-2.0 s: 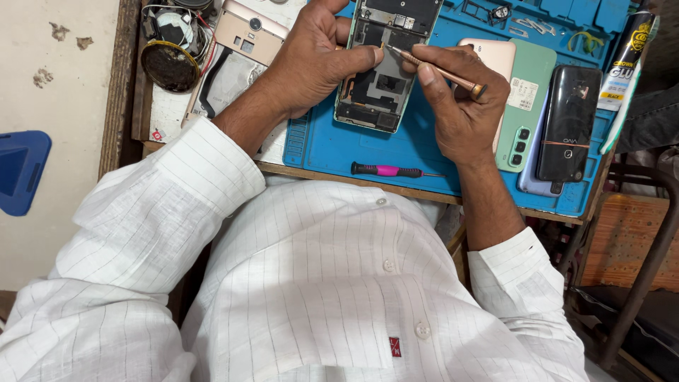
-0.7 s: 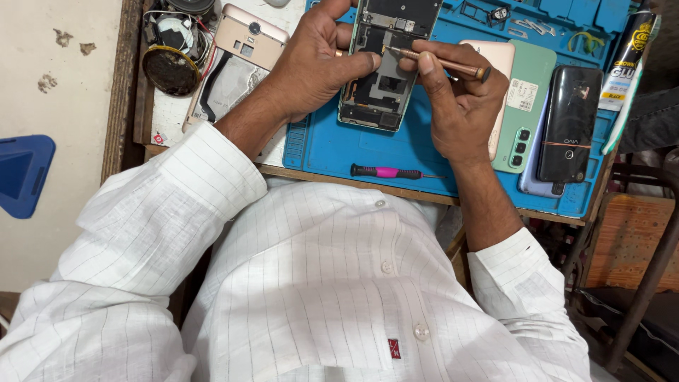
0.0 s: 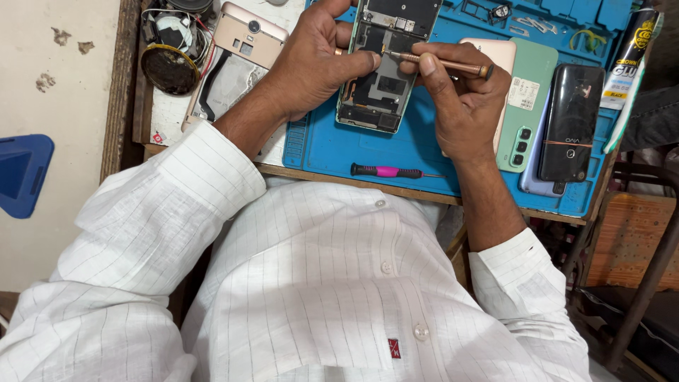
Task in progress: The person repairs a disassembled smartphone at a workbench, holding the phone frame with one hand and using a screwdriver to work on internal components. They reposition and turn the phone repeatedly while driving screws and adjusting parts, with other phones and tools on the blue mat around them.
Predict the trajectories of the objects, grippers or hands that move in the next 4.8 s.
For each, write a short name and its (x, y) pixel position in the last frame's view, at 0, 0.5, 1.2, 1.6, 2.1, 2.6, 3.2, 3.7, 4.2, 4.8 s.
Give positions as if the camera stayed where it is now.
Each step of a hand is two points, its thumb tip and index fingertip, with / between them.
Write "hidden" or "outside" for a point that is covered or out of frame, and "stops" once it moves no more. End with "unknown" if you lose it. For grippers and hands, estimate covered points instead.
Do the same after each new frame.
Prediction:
opened smartphone with green frame: (386, 57) (384, 58) (385, 54) (387, 51) (386, 53) (381, 22) (378, 27) (376, 30) (386, 35) (386, 33)
copper precision screwdriver: (440, 63) (439, 67) (438, 60) (444, 56) (446, 53) (463, 48) (439, 76) stops
left hand: (375, 60)/outside (378, 57)/outside (377, 55)/outside (379, 57)/outside (380, 55)/outside (362, 16)/(371, 24) (367, 23)/(371, 32) (367, 27)/(370, 40) (377, 55)/(374, 36) (378, 43)/(376, 45)
right hand: (427, 63)/(419, 52) (429, 66)/(420, 53) (426, 60)/(417, 47) (436, 53)/(422, 44) (440, 53)/(427, 40) (442, 52)/(441, 30) (412, 72)/(409, 54) (408, 74)/(405, 66) (409, 70)/(410, 75) (410, 68)/(410, 72)

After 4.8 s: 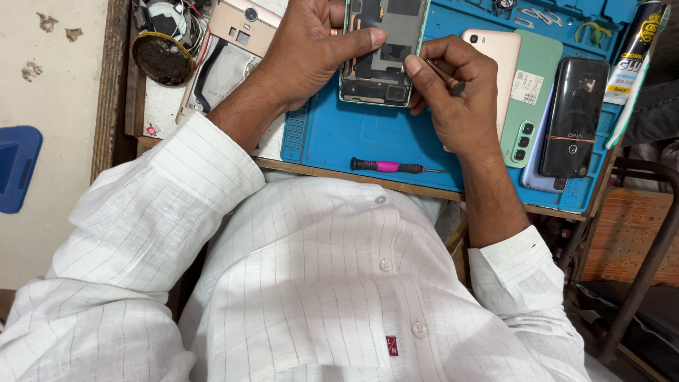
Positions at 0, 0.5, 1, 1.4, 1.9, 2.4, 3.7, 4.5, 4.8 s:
opened smartphone with green frame: (387, 23) (383, 20) (387, 40) (406, 42) (406, 30) (405, 30) (404, 35) (402, 30) (395, 35)
copper precision screwdriver: (439, 72) (448, 71) (462, 63) (504, 31) (517, 33) (516, 33) (512, 55) (476, 68) hidden
left hand: (379, 34)/(376, 36) (376, 27)/(373, 36) outside/(374, 9) outside/(367, 24) outside/(358, 25) outside/(359, 30) outside/(355, 34) outside/(355, 15) outside/(356, 11)
right hand: (412, 60)/(411, 64) (422, 54)/(409, 58) (436, 49)/(432, 43) (479, 30)/(485, 16) (495, 27)/(496, 6) (500, 25)/(491, 13) (491, 31)/(476, 27) (436, 56)/(445, 61) (467, 37)/(430, 55)

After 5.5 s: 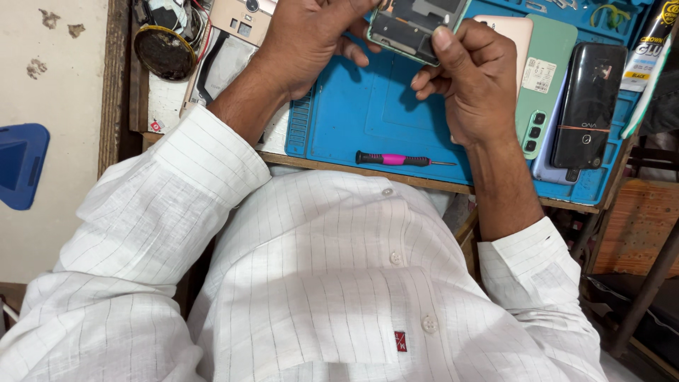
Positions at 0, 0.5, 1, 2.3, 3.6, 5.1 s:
opened smartphone with green frame: (426, 8) (426, 4) (422, 5) (432, 4) (417, 18) (398, 39)
left hand: outside/(378, 6) outside/(377, 13) outside/(372, 17) (383, 12)/(382, 14) outside/(379, 7) outside/(374, 4)
right hand: (444, 35)/(431, 55) (434, 42)/(423, 42) (434, 43)/(424, 47) (458, 26)/(441, 33) (444, 40)/(435, 51) (431, 48)/(431, 38)

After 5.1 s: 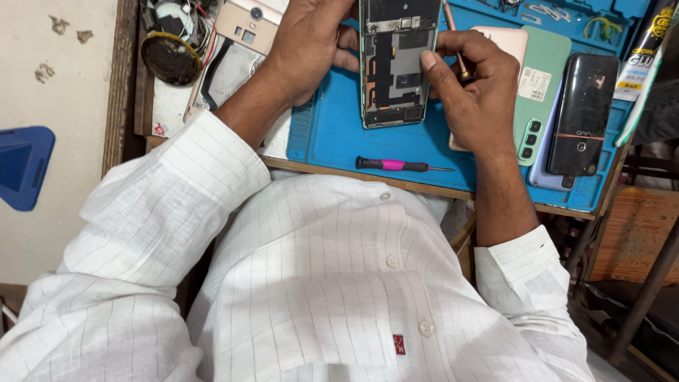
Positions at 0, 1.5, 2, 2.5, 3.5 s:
opened smartphone with green frame: (398, 48) (384, 68) (384, 67) (387, 75) (390, 71)
copper precision screwdriver: (453, 32) (449, 44) (475, 34) (472, 42) (502, 29)
left hand: outside/(374, 14) outside/(373, 30) outside/(371, 30) (384, 23)/(367, 53) (376, 19)/(373, 40)
right hand: (429, 58)/(430, 47) (445, 55)/(446, 29) (470, 44)/(472, 19) (468, 50)/(464, 23) (511, 27)/(496, 14)

